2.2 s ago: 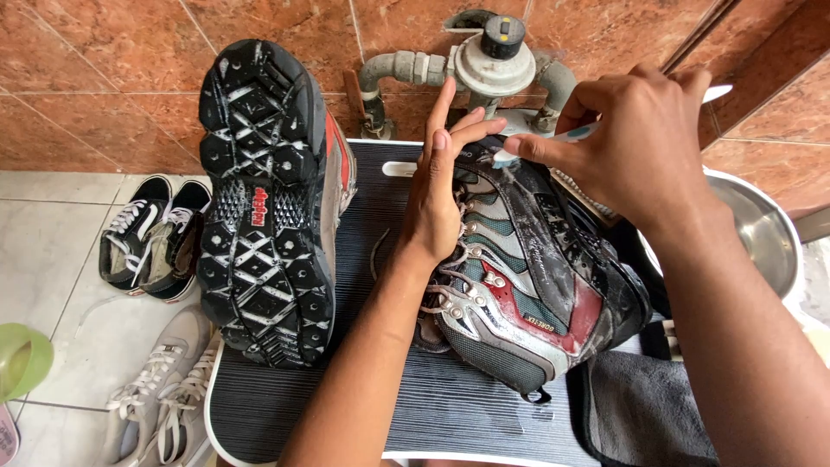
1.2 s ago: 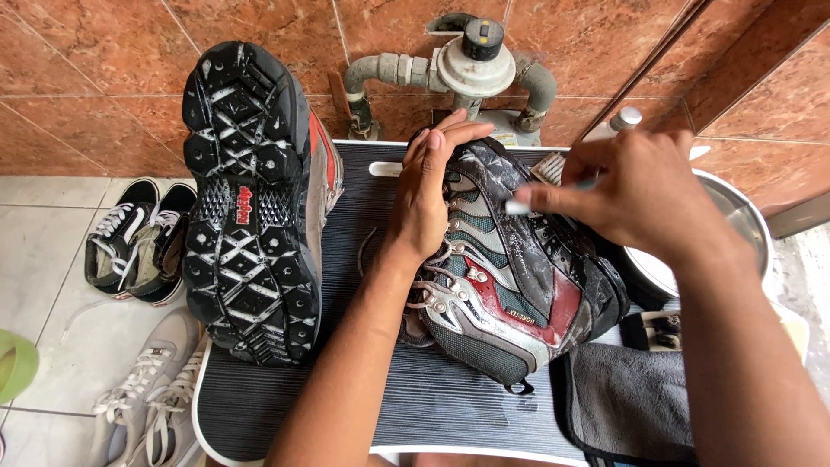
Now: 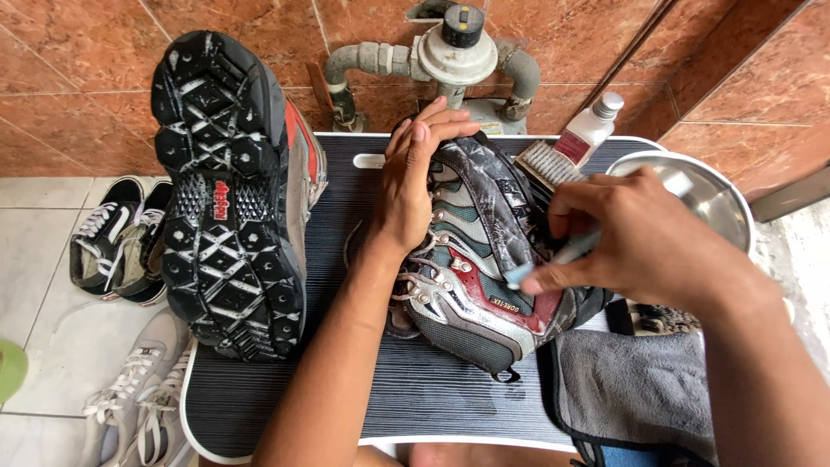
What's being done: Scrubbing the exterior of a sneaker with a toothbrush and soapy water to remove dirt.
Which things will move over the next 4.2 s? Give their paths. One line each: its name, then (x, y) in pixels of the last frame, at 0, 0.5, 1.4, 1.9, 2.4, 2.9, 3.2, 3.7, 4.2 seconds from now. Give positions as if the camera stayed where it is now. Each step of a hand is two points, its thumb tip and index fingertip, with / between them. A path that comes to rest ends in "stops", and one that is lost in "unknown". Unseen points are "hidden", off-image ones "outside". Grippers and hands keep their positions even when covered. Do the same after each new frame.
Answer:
white and teal toothbrush: (590, 237) (585, 258) (609, 245) (606, 234) (612, 250) (615, 248) (617, 242) (627, 242) (626, 227)
right hand: (523, 299)/(565, 243) (512, 274)/(547, 267) (547, 245)/(611, 264) (538, 241)/(584, 247) (535, 297)/(594, 262) (545, 306)/(595, 261) (553, 295)/(602, 255) (558, 276)/(611, 258) (549, 258)/(596, 236)

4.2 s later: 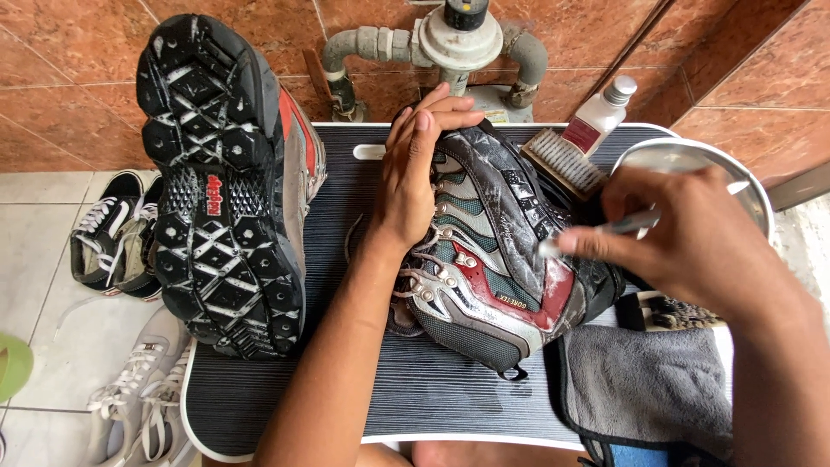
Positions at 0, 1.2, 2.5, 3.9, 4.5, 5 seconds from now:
white and teal toothbrush: (639, 219) (614, 160) (658, 264) (651, 277) (645, 278) (649, 268)
right hand: (557, 251)/(607, 228) (525, 180)/(586, 157) (592, 303)/(637, 281) (583, 323)/(621, 290) (567, 318)/(609, 295) (575, 302)/(624, 275)

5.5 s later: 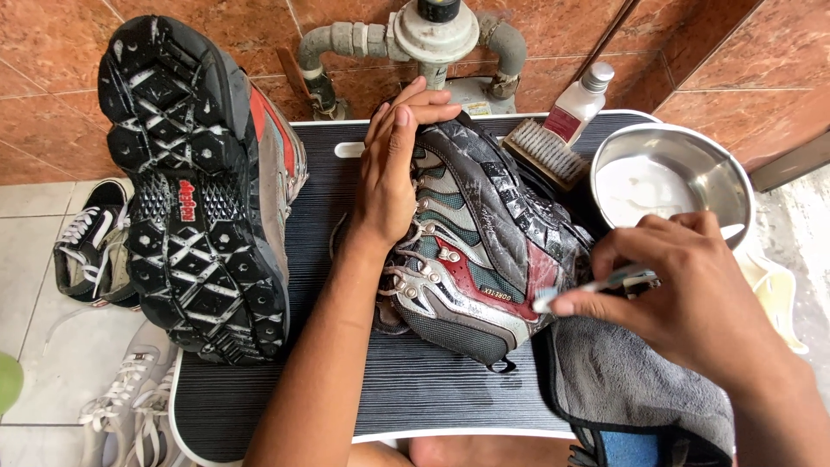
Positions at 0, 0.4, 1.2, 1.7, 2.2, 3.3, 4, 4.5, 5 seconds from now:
white and teal toothbrush: (632, 274) (661, 266) (643, 265) (665, 238) (652, 261) (618, 320) (719, 223) (703, 229) (611, 280)
gray and red hiking shoe: (481, 244) (482, 244) (484, 244) (484, 245) (483, 243) (470, 245) (450, 243) stops
left hand: (398, 115)/(457, 112) (399, 115)/(460, 112) (402, 117)/(459, 111) (402, 118)/(460, 115) (404, 116)/(460, 112) (481, 179)/(472, 144) (477, 209)/(483, 163) (478, 210)/(483, 162) (478, 218)/(482, 160)
right hand: (558, 321)/(603, 291) (593, 299)/(631, 281) (579, 319)/(612, 282) (596, 252)/(640, 251) (580, 284)/(613, 278) (538, 330)/(581, 294) (717, 234)/(693, 202) (687, 236)/(683, 211) (606, 296)/(589, 277)

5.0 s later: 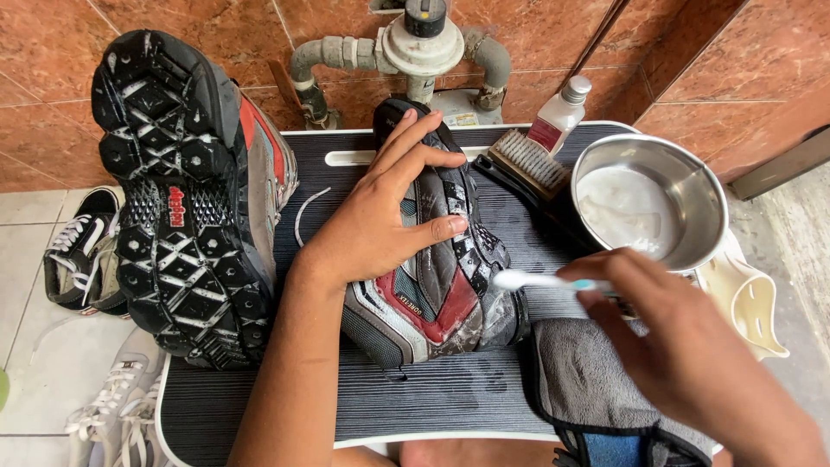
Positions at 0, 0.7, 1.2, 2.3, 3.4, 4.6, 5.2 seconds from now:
white and teal toothbrush: (586, 284) (555, 280) (567, 270) (562, 270) (551, 291) (543, 307) (570, 276)
right hand: (581, 300)/(565, 281) (492, 321)/(532, 293) (497, 327)/(549, 286) (488, 320)/(542, 281) (467, 330)/(519, 303) (462, 351)/(505, 316) (505, 328)/(541, 290)

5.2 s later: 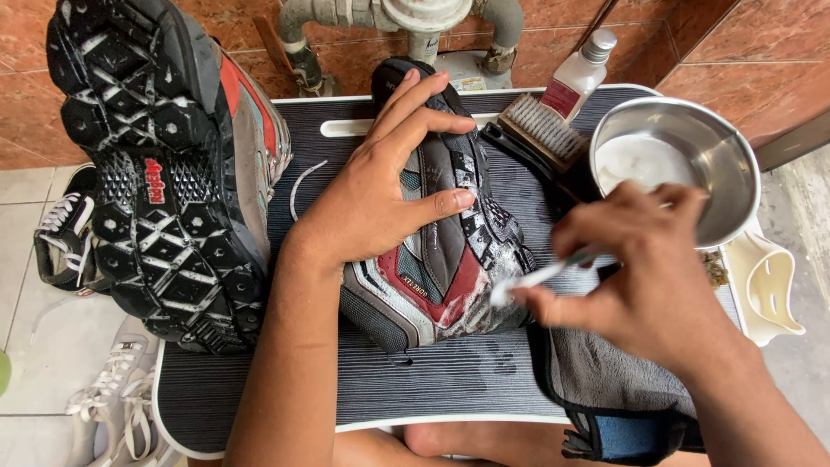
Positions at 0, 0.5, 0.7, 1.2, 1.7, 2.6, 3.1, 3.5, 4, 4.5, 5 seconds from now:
white and teal toothbrush: (587, 254) (599, 241) (604, 251) (579, 274) (602, 242) (577, 226) (557, 228) (582, 223) (608, 251) (609, 254) (587, 264)
right hand: (517, 311)/(555, 270) (528, 282)/(585, 252) (534, 299)/(585, 253) (500, 332)/(557, 290) (505, 305)/(567, 259) (503, 286)/(546, 247) (478, 294)/(530, 259) (510, 279)/(546, 239) (542, 303)/(583, 271) (540, 305)/(584, 265) (518, 331)/(555, 289)

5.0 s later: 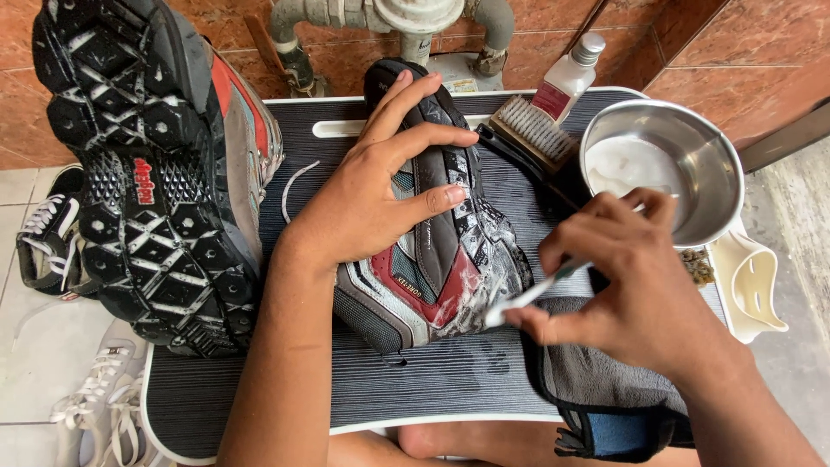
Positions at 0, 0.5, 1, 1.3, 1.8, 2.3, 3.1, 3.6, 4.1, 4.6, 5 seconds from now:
white and teal toothbrush: (578, 263) (568, 249) (566, 214) (578, 206) (627, 229) (699, 189) (578, 216) (535, 216) (508, 214) (553, 223) (571, 228)
left hand: (457, 194)/(470, 145) (458, 195)/(473, 146) (458, 194)/(473, 145) (457, 196)/(473, 146) (458, 195)/(473, 147) (458, 196)/(473, 147) (458, 203)/(474, 146) (444, 159)/(471, 142) (412, 118)/(469, 132) stops
right hand: (511, 330)/(547, 288) (498, 308)/(538, 270) (465, 262)/(534, 230) (478, 256)/(547, 216) (564, 273)/(590, 247) (692, 187)/(689, 185) (516, 254)/(548, 249) (484, 272)/(517, 248) (454, 271)/(492, 231) (498, 282)/(536, 255) (514, 281)/(551, 246)

